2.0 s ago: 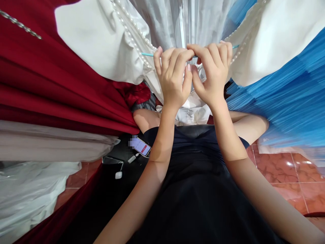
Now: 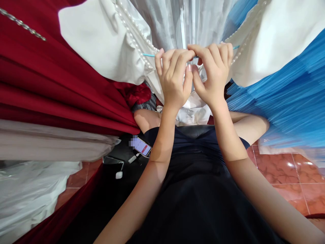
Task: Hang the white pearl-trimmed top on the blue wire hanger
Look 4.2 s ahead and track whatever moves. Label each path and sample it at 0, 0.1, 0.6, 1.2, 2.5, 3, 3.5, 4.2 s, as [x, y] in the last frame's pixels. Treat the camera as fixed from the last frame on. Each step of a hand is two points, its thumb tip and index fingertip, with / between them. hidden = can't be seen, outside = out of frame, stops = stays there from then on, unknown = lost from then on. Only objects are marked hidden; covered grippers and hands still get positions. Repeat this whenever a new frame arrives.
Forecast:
left hand: [192, 63]/[196, 56] [192, 64]/[196, 56] [192, 66]/[196, 55] [189, 68]/[195, 55] [188, 72]/[195, 52] [188, 71]/[195, 51] [188, 71]/[196, 50] [189, 72]/[196, 48]

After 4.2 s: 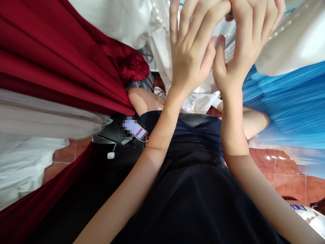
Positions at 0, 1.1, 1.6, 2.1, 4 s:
white pearl-trimmed top: [204, 87] [195, 75] [192, 70] [192, 70] [216, 95]
blue wire hanger: [227, 12] outside outside outside outside
left hand: [209, 42]/[227, 5] outside unknown
right hand: [224, 36]/outside outside outside/[220, 8] outside/[214, 5] outside

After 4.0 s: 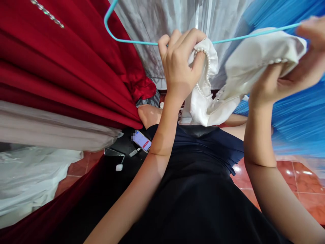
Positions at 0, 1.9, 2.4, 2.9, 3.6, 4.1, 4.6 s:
white pearl-trimmed top: [208, 108] [202, 103] [208, 91] [203, 97] [192, 90] [189, 85] [189, 86]
blue wire hanger: [216, 42] [219, 40] [220, 42] [214, 44] [202, 43] [201, 42] [195, 42]
left hand: [209, 50]/[205, 53] [200, 45]/[213, 48] [210, 46]/[219, 51] [203, 47]/[211, 51] [133, 20]/outside unknown

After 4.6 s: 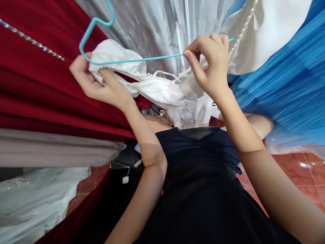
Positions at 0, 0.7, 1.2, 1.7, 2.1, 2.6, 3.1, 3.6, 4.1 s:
white pearl-trimmed top: [178, 94] [194, 105] [197, 103] [199, 100] [197, 101] [186, 102] [176, 110] [175, 110] [177, 107]
blue wire hanger: [175, 56] [180, 52] [184, 55] [190, 54] [192, 51] [187, 53] stops
left hand: [90, 66]/[89, 58] [170, 66]/[176, 59] [170, 69]/[176, 61] [177, 70]/[182, 61] [178, 66]/[184, 59] [163, 81]/[161, 69] unknown
right hand: [186, 49]/[188, 61] [221, 16]/outside unknown

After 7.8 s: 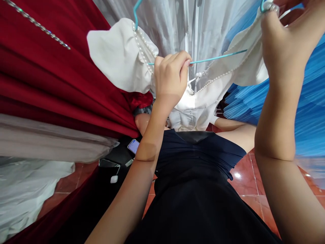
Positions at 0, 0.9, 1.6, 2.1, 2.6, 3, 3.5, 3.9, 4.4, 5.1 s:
white pearl-trimmed top: [196, 103] [193, 106] [183, 98] [180, 93] [181, 99] [188, 104] [193, 108] [196, 108] [202, 105] [190, 107]
blue wire hanger: [196, 62] [195, 67] [190, 63] [190, 63] [179, 64] [180, 62] [188, 62] [187, 63] [190, 63] [196, 66]
left hand: [190, 60]/[191, 70] [190, 67]/[192, 73] [135, 42]/[125, 19] [86, 25]/[97, 22] unknown
right hand: [272, 13]/[269, 11] [191, 66]/[193, 72] [192, 61]/[193, 69] [197, 61]/[197, 68] [187, 63]/[188, 69] [189, 62]/[189, 69] [226, 51]/[227, 36] [271, 25]/[264, 10] [291, 47]/[292, 41] [199, 67]/[199, 72]

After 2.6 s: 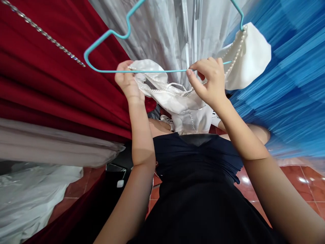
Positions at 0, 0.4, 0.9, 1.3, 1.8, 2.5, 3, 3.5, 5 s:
white pearl-trimmed top: [183, 103] [190, 107] [195, 111] [198, 111] [204, 108] [193, 110] [188, 113] [181, 114] [202, 105]
blue wire hanger: [180, 70] [181, 69] [189, 69] [187, 69] [191, 69] [197, 71] [191, 70] [201, 69] [204, 68]
right hand: [187, 70]/[189, 75] [189, 68]/[190, 74] [224, 56]/[224, 43] [266, 30]/[257, 17] [288, 49]/[289, 43] [200, 72]/[199, 77] [199, 67]/[203, 73] [206, 67]/[210, 72] unknown

